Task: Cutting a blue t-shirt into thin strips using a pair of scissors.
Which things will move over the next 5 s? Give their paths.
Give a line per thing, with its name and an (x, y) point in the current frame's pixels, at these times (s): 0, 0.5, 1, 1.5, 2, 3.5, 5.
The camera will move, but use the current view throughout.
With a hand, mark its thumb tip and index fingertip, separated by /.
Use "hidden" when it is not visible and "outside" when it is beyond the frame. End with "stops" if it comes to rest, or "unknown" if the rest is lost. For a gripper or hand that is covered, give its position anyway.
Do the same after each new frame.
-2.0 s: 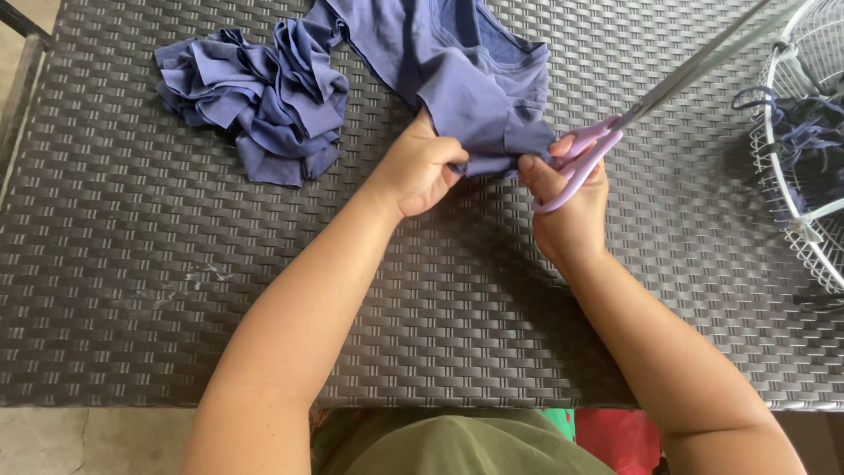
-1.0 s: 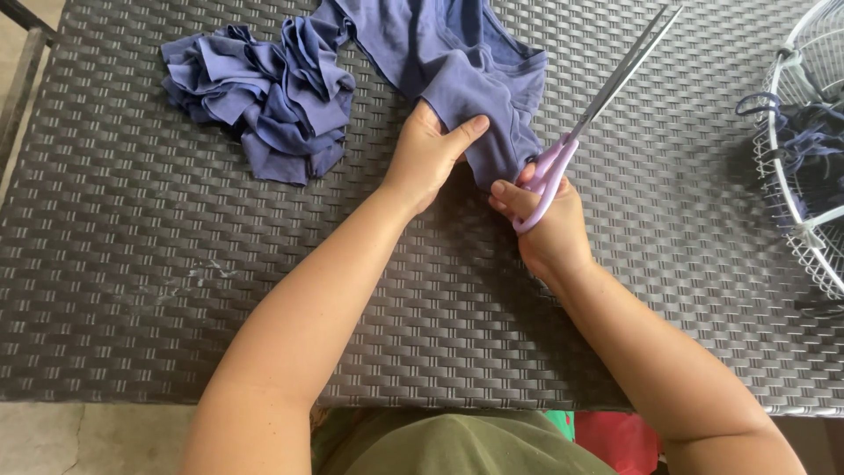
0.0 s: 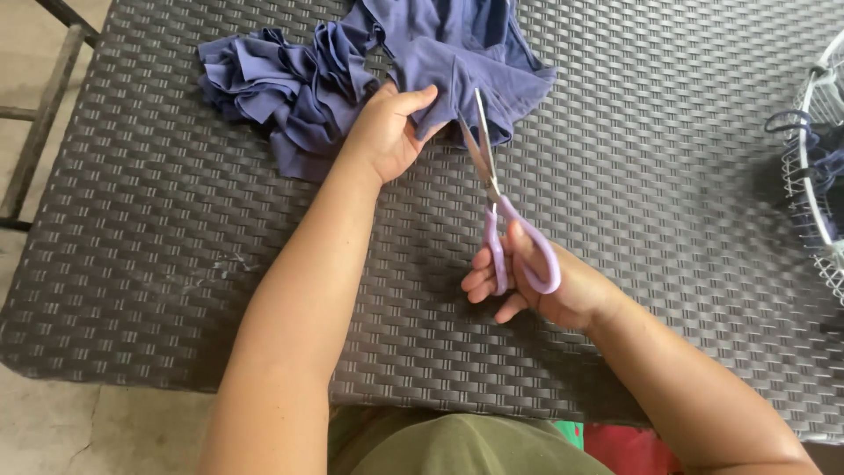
blue t-shirt: (459, 55) (450, 49) (443, 44) (441, 43) (444, 48) (442, 52) (440, 29)
left hand: (427, 83)/(438, 73) (431, 81)/(442, 57) (425, 74)/(434, 52) (445, 83)/(428, 43) (457, 120)/(447, 65) (466, 112)/(458, 61) (465, 135)/(458, 55)
right hand: (526, 215)/(481, 256) (517, 221)/(479, 257) (505, 222)/(490, 249) (503, 227)/(491, 258) stops

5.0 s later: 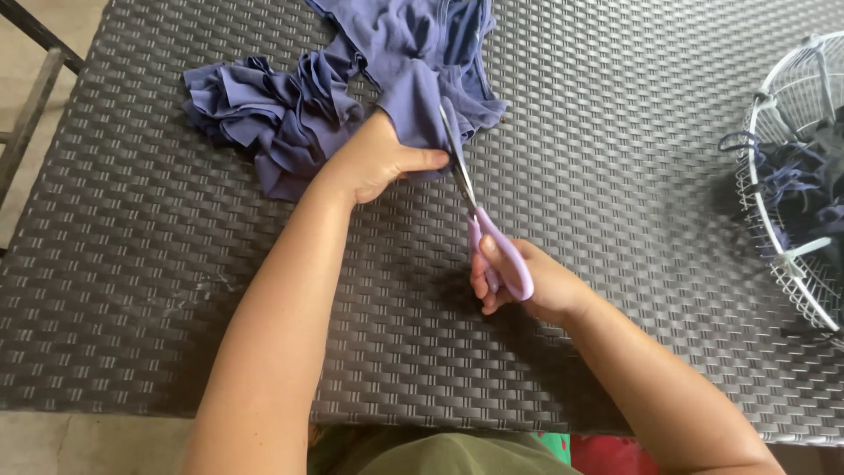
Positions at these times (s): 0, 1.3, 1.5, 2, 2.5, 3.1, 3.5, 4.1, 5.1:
scissors with lilac handles: (472, 203) (595, 142) (565, 144) (605, 147) (562, 176) (488, 206) (479, 218) (484, 210) (486, 209)
blue t-shirt: (422, 63) (430, 78) (432, 84) (440, 95) (451, 101) (433, 98) stops
left hand: (447, 160)/(439, 86) (506, 188)/(507, 176) (518, 209)/(507, 191) (459, 170)/(451, 152) (481, 139)/(487, 125) (373, 83)/(433, 75) (397, 83)/(434, 79) (414, 130)/(431, 95) (425, 156)/(448, 86)
right hand: (481, 243)/(477, 274) (529, 197)/(544, 181) (516, 201)/(530, 188) (545, 197)/(559, 189) (508, 232)/(523, 212) (506, 245)/(484, 270) (496, 253)/(483, 280) (500, 246)/(484, 277) (502, 247)/(488, 277)

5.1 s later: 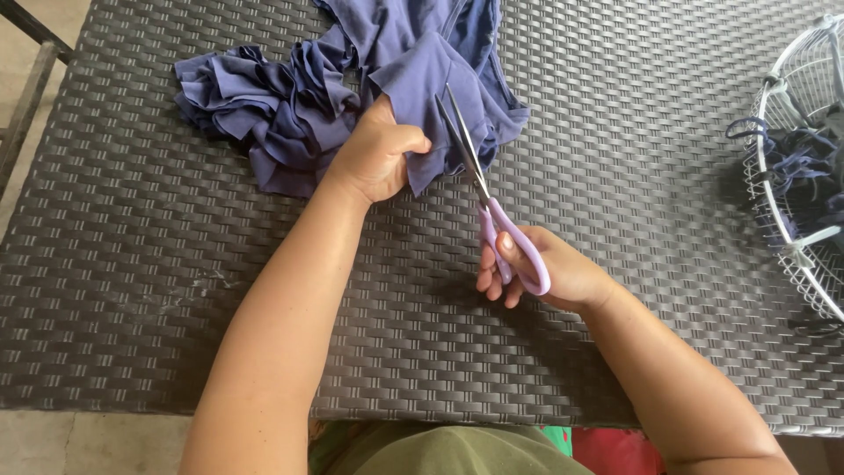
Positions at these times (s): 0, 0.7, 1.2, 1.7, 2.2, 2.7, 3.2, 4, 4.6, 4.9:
left hand: (421, 141)/(445, 68) (396, 130)/(419, 66) (420, 149)/(454, 110) (436, 110)/(446, 93) (448, 136)/(453, 83) (446, 137)/(454, 91) (457, 157)/(468, 89) (466, 150)/(473, 101) (473, 163)/(474, 83) (406, 74)/(418, 90)
right hand: (501, 234)/(486, 265) (503, 235)/(486, 274) (505, 230)/(483, 265) (490, 228)/(483, 261) (490, 230)/(485, 262) (484, 232)/(486, 259) (488, 229)/(488, 259) (488, 228)/(489, 257) (486, 229)/(487, 255) (482, 233)/(481, 257)

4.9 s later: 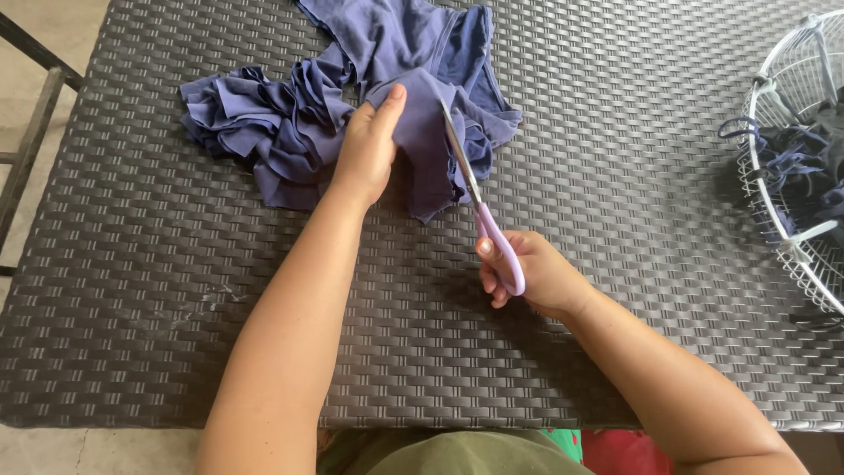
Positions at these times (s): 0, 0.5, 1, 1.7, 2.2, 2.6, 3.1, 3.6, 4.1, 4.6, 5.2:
scissors with lilac handles: (476, 199) (479, 201) (476, 200) (482, 197) (479, 200) (456, 229) (462, 214) (469, 211) (468, 212) (472, 208) (475, 198)
left hand: (401, 91)/(414, 104) (458, 141)/(458, 92) (458, 145)/(460, 104) (407, 95)/(441, 97) (402, 108)/(440, 102) (377, 115)/(360, 87) (345, 77)/(424, 74) (386, 84)/(434, 91) (369, 90)/(418, 89) (394, 95)/(442, 95) (417, 106)/(466, 116)
right hand: (481, 241)/(481, 264) (483, 242)/(480, 263) (478, 242)/(480, 267) (484, 240)/(480, 267) (481, 243)/(477, 262) (465, 277)/(476, 293) (468, 256)/(473, 280) (478, 250)/(472, 272) (480, 246)/(474, 271) (483, 244)/(479, 275) (486, 234)/(473, 265)

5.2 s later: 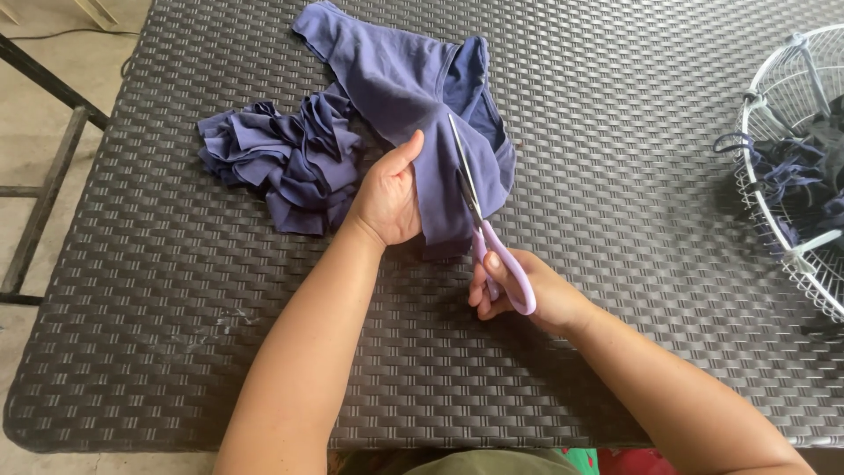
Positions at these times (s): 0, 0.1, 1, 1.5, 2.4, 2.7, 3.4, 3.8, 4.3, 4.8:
scissors with lilac handles: (477, 218) (480, 218) (473, 209) (477, 193) (475, 208) (470, 217) (466, 228) (465, 218) (469, 212) (464, 226)
left hand: (419, 132)/(466, 140) (420, 134)/(467, 143) (428, 144)/(473, 152) (420, 130)/(475, 141) (407, 137)/(449, 136) (375, 137)/(427, 123) (388, 129)/(434, 115) (396, 132)/(445, 122) (408, 136)/(463, 127) (388, 132)/(390, 108)
right hand: (490, 253)/(478, 283) (492, 252)/(478, 282) (481, 245)/(476, 274) (489, 228)/(481, 258) (485, 241)/(481, 270) (480, 255)/(480, 280) (475, 267)/(474, 296) (473, 259)/(470, 286) (477, 249)/(472, 277) (474, 269)/(474, 291)

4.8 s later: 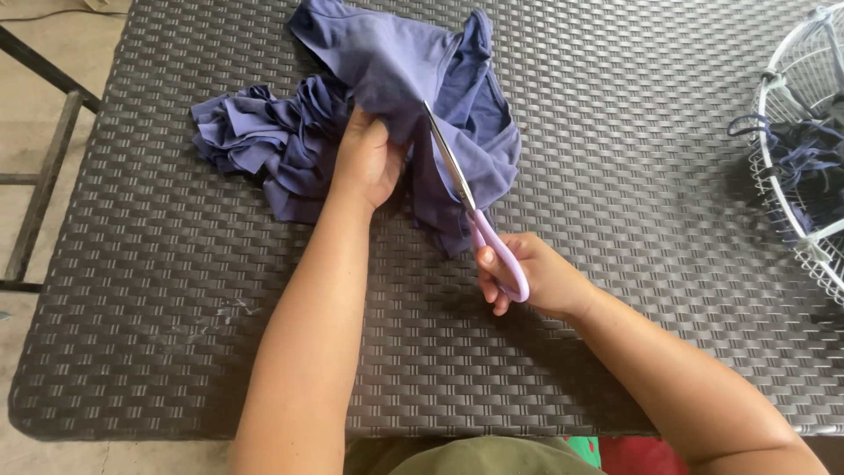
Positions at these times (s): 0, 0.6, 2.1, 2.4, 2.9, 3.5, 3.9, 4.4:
scissors with lilac handles: (471, 207) (476, 196) (532, 201) (525, 216) (505, 228) (509, 290) (497, 261) (494, 260)
blue t-shirt: (422, 98) (429, 100) (478, 131) (491, 123) (480, 131) (484, 181) (486, 184) (477, 183)
left hand: (393, 112)/(394, 87) (425, 108)/(457, 121) (516, 187)/(532, 147) (483, 177)/(504, 141) (476, 191)/(493, 148) (483, 290)/(500, 237) (452, 203)/(468, 185) (459, 210)/(467, 167)
right hand: (481, 251)/(480, 272) (483, 234)/(479, 260) (535, 234)/(517, 267) (537, 251)/(524, 282) (517, 265)/(507, 295) (521, 353)/(499, 337) (511, 304)/(501, 327) (510, 298)/(496, 329)

